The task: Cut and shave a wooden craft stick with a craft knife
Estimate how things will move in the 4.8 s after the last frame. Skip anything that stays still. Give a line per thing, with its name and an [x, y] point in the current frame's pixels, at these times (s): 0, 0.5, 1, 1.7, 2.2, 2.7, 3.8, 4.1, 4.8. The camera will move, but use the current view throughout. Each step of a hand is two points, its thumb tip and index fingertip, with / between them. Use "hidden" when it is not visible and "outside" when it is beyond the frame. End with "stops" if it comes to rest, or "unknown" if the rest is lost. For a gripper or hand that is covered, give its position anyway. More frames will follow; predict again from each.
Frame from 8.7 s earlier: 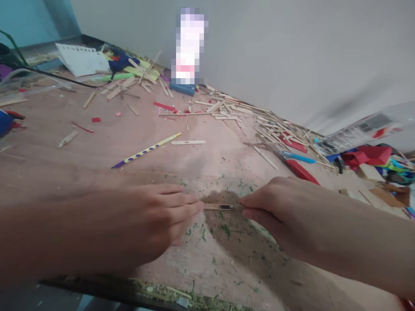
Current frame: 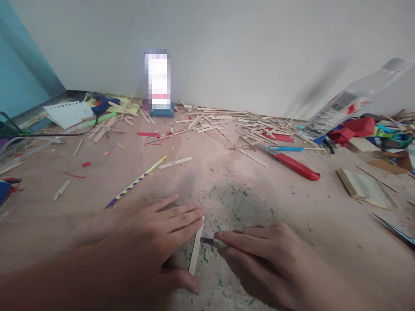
left hand: [202, 298]/[204, 221] [203, 299]/[205, 221] [203, 292]/[204, 222] [203, 282]/[205, 222] [203, 283]/[205, 222] [205, 282]/[205, 222] [206, 283]/[205, 223] [205, 284]/[204, 222] [204, 280]/[204, 222]
right hand: [229, 250]/[224, 260] [226, 248]/[224, 258] [227, 248]/[223, 259] [228, 248]/[213, 246] [227, 249]/[214, 248] [230, 248]/[214, 244] [228, 250]/[210, 242] [226, 250]/[208, 244] [229, 248]/[211, 241]

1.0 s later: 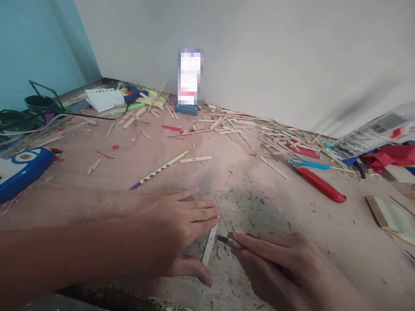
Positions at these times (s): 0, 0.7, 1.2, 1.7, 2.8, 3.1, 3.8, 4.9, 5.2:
left hand: [215, 286]/[219, 221] [215, 277]/[220, 222] [216, 278]/[220, 222] [218, 277]/[221, 221] [218, 278]/[220, 222] [218, 279]/[219, 221] [217, 275]/[220, 221] [216, 276]/[220, 221] [216, 281]/[220, 222]
right hand: [242, 251]/[235, 261] [242, 251]/[228, 246] [241, 252]/[228, 248] [245, 252]/[230, 244] [243, 253]/[226, 242] [241, 252]/[224, 243] [244, 252]/[227, 240] [242, 250]/[229, 244] [241, 255]/[227, 244]

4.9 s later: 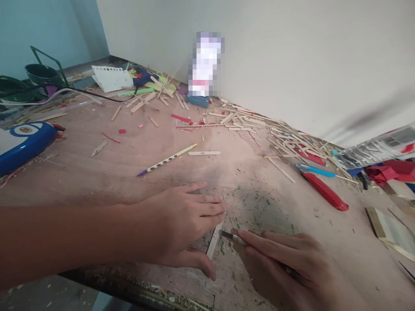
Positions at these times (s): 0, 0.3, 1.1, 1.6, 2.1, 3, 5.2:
left hand: [221, 273]/[226, 218] [220, 277]/[226, 219] [224, 277]/[225, 218] [222, 278]/[224, 220] [220, 278]/[224, 218] [222, 282]/[223, 218] [216, 272]/[224, 219]
right hand: [248, 249]/[235, 242] [246, 254]/[233, 242] [248, 254]/[227, 242] [248, 260]/[227, 242] [252, 258]/[247, 258] [260, 262]/[242, 259] unknown

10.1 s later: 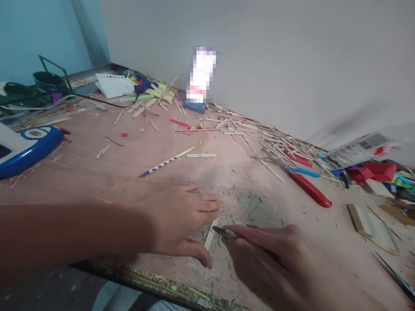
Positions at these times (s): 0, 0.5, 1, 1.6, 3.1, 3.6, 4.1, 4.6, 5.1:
right hand: [243, 239]/[257, 268] [238, 246]/[250, 263] [239, 242]/[244, 255] [241, 255]/[228, 234] [238, 240]/[241, 258] [240, 247]/[227, 236] [238, 245]/[236, 252] [235, 266]/[233, 252] [225, 269]/[225, 253]

